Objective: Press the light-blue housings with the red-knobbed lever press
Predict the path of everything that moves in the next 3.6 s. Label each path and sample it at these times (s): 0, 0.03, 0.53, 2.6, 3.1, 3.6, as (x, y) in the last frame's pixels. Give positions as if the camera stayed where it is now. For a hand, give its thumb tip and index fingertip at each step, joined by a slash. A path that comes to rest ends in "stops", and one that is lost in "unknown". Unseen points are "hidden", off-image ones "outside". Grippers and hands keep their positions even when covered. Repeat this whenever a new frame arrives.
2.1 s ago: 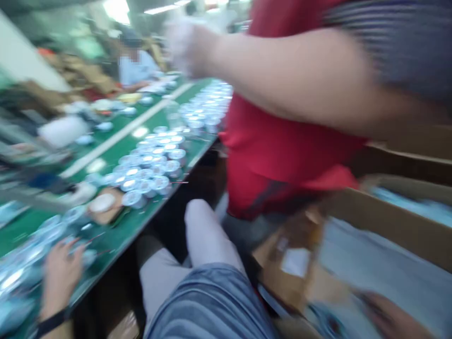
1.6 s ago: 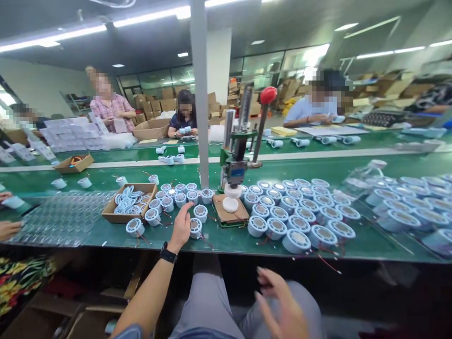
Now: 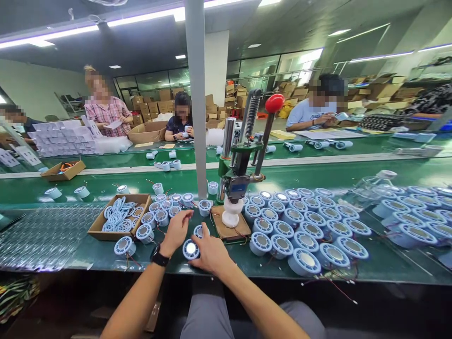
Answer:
light-blue housing: (191, 250) (191, 250) (215, 258) hidden hidden hidden
light-blue housing: (200, 232) (200, 232) (222, 243) hidden hidden hidden
left hand: (186, 218)/(194, 212) (190, 217)/(198, 210) (203, 224)/(202, 215) unknown
right hand: (191, 263)/(192, 239) (192, 264)/(193, 241) (213, 269)/(213, 246) unknown

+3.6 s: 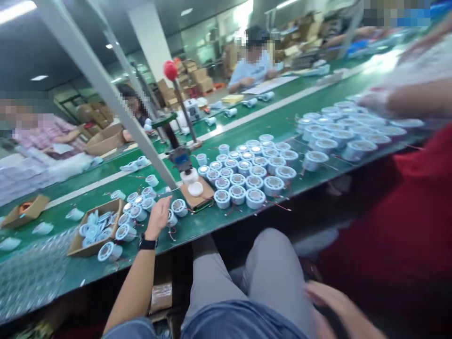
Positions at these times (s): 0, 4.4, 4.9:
light-blue housing: hidden (243, 139) (225, 160)
left hand: (166, 200)/(171, 199) (149, 168)/(151, 166) (178, 170)/(178, 168)
right hand: (294, 298)/(278, 272) (238, 139)/(240, 138) unknown

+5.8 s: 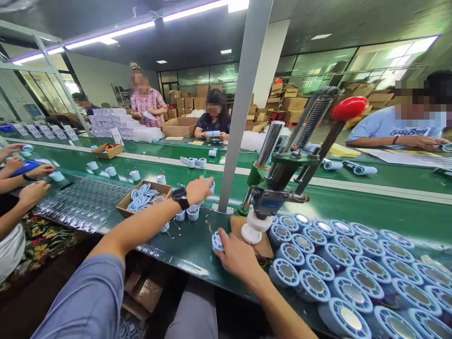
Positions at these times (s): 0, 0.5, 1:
light-blue housing: (219, 242) (208, 219) (207, 230)
light-blue housing: (210, 186) (194, 223) (188, 236)
left hand: (211, 194)/(211, 182) (200, 229)/(196, 215) (142, 234)/(144, 225)
right hand: (220, 251)/(218, 231) (205, 218)/(211, 208) (166, 234)/(162, 220)

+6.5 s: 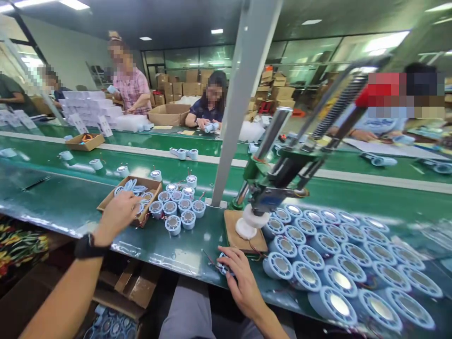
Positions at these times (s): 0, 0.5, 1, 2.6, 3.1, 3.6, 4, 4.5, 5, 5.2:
red-knobbed press lever: (343, 130) (343, 130) (343, 130) (354, 266) (341, 136) (346, 131) stops
light-blue housing: (223, 265) (246, 276) (245, 268) (248, 223) (249, 225) (248, 224) (249, 231) (214, 214) stops
light-blue housing: hidden hidden hidden hidden hidden hidden (204, 239) (202, 237) (218, 264) (227, 267)
light-blue slotted ring: hidden (210, 248) (244, 264) hidden hidden hidden hidden hidden hidden hidden
light-blue slotted ring: hidden hidden hidden hidden hidden hidden hidden hidden (165, 228) (204, 254)
left hand: (146, 207)/(149, 206) (208, 259)/(216, 236) (244, 277)/(242, 245) (253, 236)/(248, 210) (210, 194)/(213, 180) unknown
right hand: (227, 271)/(217, 263) (242, 281)/(239, 264) (246, 275)/(249, 252) (403, 332)/(407, 321) (368, 137)/(398, 93) (244, 224)/(264, 215) (243, 233)/(260, 222) (217, 221)/(208, 210) (216, 270)/(209, 260) (225, 271)/(220, 260)

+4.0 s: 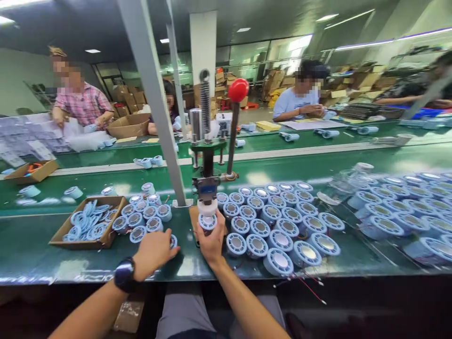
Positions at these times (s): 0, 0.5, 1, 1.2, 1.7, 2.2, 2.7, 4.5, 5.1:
red-knobbed press lever: (234, 124) (234, 124) (234, 124) (234, 124) (234, 124) (234, 124) (234, 124) (250, 142) (238, 123)
light-blue housing: (208, 222) (179, 217) (182, 215) stops
light-blue housing: (171, 243) (169, 241) (185, 263) (193, 262) (195, 260) (191, 260) (192, 259) (206, 219) (210, 217)
light-blue slotted ring: hidden hidden (127, 244) (171, 258) (173, 255) (190, 257) (192, 256) hidden hidden
left hand: (174, 244)/(168, 237) (112, 220)/(112, 220) (125, 241)/(129, 238) (156, 263)/(168, 258) (172, 267)/(175, 238) (185, 266)/(186, 237) (188, 268)/(193, 235) (207, 234)/(201, 212) (88, 220)/(92, 216)
right hand: (200, 227)/(212, 213) (180, 222)/(172, 213) (182, 269)/(175, 262) (190, 267)/(184, 258) (192, 266)/(191, 249) (195, 266)/(194, 245) (194, 264)/(197, 241) (245, 137)/(260, 91) (202, 214)/(221, 201)

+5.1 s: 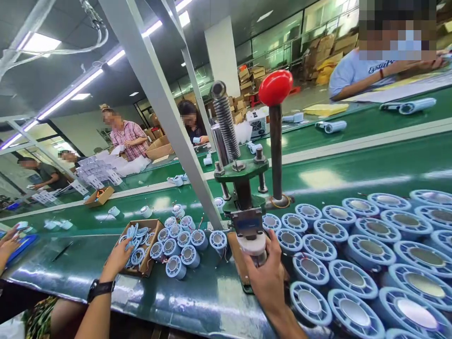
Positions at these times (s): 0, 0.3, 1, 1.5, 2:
light-blue slotted ring: hidden (134, 243) (168, 288) (207, 296) (208, 296)
left hand: (130, 244)/(133, 239) (133, 247)/(134, 240) (156, 279)/(163, 277) (193, 293)/(206, 283) (208, 313)/(209, 281)
right hand: (243, 248)/(268, 230) (244, 267)/(273, 251) unknown

